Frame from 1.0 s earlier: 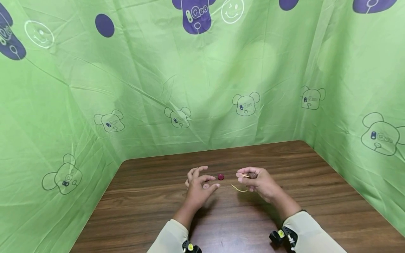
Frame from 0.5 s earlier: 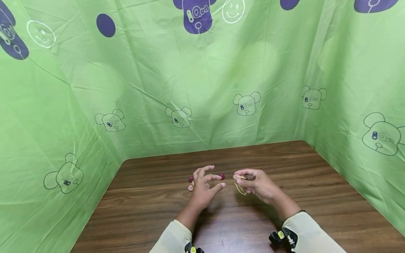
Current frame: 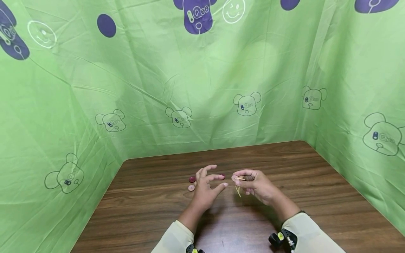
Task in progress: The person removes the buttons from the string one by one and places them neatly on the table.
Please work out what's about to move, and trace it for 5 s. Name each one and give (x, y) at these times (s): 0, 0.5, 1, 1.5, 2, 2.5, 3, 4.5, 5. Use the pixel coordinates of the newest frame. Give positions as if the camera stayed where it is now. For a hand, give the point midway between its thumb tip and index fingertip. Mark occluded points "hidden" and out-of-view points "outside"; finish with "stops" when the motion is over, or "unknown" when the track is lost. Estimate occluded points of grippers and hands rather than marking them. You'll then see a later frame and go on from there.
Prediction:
yellow string: (239, 189) (237, 190) (236, 190) (236, 190) (232, 190) (229, 188) (228, 182) (228, 175) (233, 173)
light pink button: (235, 178) (233, 182) (231, 183) (230, 184) (227, 182) (223, 180) (220, 178) (212, 178) (211, 177)
left hand: (226, 183) (229, 185) (231, 186) (230, 187) (226, 185) (223, 182) (220, 181) (212, 181) (211, 180)
right hand: (233, 181) (233, 186) (231, 187) (232, 187) (233, 184) (234, 181) (235, 179) (242, 176) (251, 171)

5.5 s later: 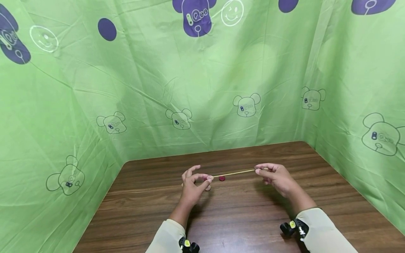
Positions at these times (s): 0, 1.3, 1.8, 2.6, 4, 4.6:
yellow string: (235, 173) (249, 184) (250, 186) (254, 188) stops
light pink button: (210, 179) (208, 176) (215, 179) (222, 185) stops
left hand: (210, 181) (207, 179) (213, 182) (221, 188) stops
right hand: (255, 171) (259, 171) (261, 177) (266, 176) (266, 179) (262, 181)

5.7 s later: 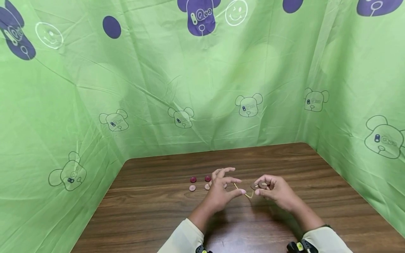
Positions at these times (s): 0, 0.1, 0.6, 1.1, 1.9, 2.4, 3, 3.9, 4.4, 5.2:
yellow string: (249, 197) (249, 197) (247, 201) (245, 200) (244, 199) (245, 190) (241, 187) (239, 185) (237, 184) (235, 184)
gray-brown button: (253, 188) (253, 188) (250, 191) (249, 193) (246, 192) (240, 189) (234, 186) (225, 184) (219, 183) (207, 184)
left hand: (244, 189) (244, 190) (247, 192) (249, 196) (247, 196) (241, 193) (235, 190) (227, 188) (218, 188) (207, 188)
right hand: (255, 191) (255, 192) (252, 196) (250, 198) (250, 197) (250, 190) (252, 190) (254, 186) stops

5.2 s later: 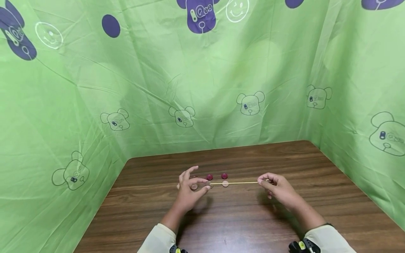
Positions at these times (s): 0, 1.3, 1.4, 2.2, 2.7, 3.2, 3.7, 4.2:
yellow string: (237, 183) (250, 194) (251, 194) (250, 194) (250, 195) (251, 195) (250, 193) (249, 197)
gray-brown button: (208, 183) (193, 191) (194, 191) (193, 195) stops
left hand: (208, 187) (192, 194) (192, 195) (192, 200) stops

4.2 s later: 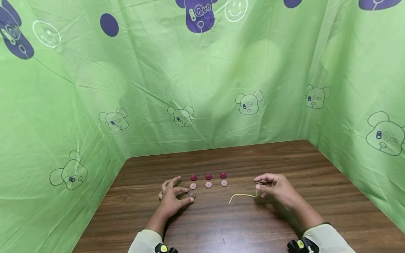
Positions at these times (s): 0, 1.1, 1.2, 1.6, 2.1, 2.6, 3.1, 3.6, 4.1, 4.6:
gray-brown button: hidden hidden hidden hidden (255, 184) (253, 184) (252, 185) (251, 186) (250, 187) (249, 189)
left hand: (189, 198) (189, 197) (189, 197) (189, 197) (187, 193) (191, 189) (206, 190) (223, 190) (234, 191) (242, 192)
right hand: (256, 186) (255, 187) (255, 188) (255, 188) (254, 187) (253, 187) (252, 188) (252, 190) (251, 192) (250, 194)

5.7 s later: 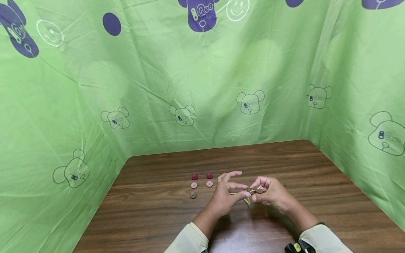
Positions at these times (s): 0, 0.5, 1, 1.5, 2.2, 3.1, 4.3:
yellow string: (248, 202) (247, 202) (246, 202) (245, 202) (241, 200) (239, 187) (236, 185)
gray-brown button: (249, 190) (248, 190) (247, 192) (247, 192) (242, 189) (228, 185) (219, 185)
left hand: (249, 194) (248, 194) (248, 196) (248, 196) (242, 192) (228, 187) (219, 188)
right hand: (251, 196) (251, 197) (252, 197) (251, 198) (247, 195) (250, 192) (253, 188)

